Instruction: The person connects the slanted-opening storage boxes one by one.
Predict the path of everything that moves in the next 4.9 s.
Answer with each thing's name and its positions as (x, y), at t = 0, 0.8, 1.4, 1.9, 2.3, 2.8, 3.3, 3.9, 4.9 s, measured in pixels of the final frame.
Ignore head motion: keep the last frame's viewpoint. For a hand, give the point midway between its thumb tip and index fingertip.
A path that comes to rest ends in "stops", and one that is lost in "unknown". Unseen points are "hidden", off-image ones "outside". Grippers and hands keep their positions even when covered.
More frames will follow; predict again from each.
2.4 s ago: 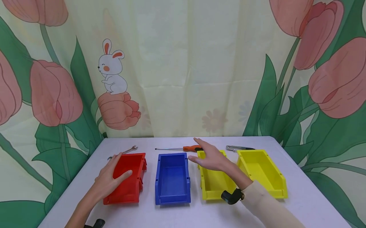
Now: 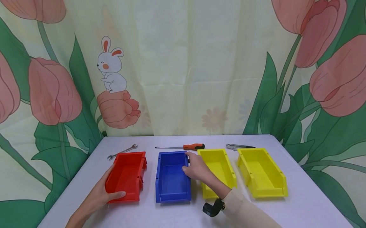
red storage box: (126, 177) (133, 176) (136, 176) (136, 176) (136, 176) (136, 177) (135, 176) (135, 177) hidden
blue storage box: (173, 177) (169, 168) (167, 164) (168, 165) (167, 167) stops
left hand: (121, 179) (128, 178) (132, 178) stops
right hand: (186, 160) (183, 152) (182, 149) (183, 150) (181, 151) (181, 152) (181, 153) (179, 149) (154, 153)

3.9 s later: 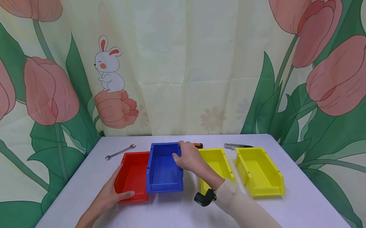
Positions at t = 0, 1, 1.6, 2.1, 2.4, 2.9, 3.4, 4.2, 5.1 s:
right hand: (177, 149) (153, 153) (151, 154) (150, 154) (150, 155) (149, 155) stops

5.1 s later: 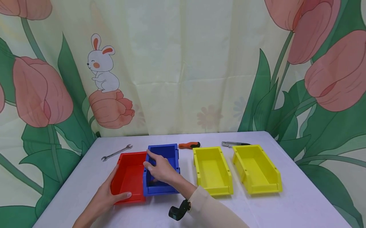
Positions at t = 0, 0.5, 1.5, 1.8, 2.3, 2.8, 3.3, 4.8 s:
right hand: (146, 158) (146, 158) (146, 158) (146, 159) (146, 161) (147, 163) (147, 164) (178, 150)

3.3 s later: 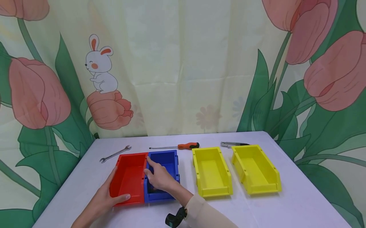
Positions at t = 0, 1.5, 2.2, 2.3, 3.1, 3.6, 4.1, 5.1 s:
yellow storage box: (212, 172) (212, 172) (212, 172) (212, 172) (212, 172) (212, 173) (212, 170) (202, 165)
right hand: (146, 165) (177, 151) (221, 150) (223, 152) (223, 160) (224, 160) (224, 159) (215, 153)

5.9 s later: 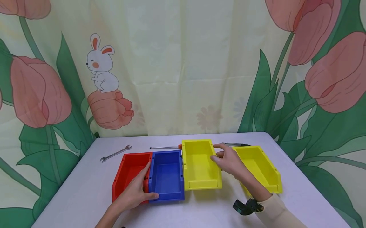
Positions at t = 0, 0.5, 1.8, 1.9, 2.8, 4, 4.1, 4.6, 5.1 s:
right hand: (214, 153) (214, 153) (196, 147) (192, 149) (184, 153) (184, 154) (184, 155) (184, 157) (184, 158)

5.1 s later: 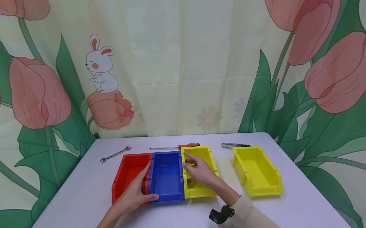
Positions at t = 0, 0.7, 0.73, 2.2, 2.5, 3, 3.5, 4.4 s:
right hand: (184, 159) (184, 159) (184, 159) (184, 162) (184, 162) (194, 158) (232, 153) (272, 154)

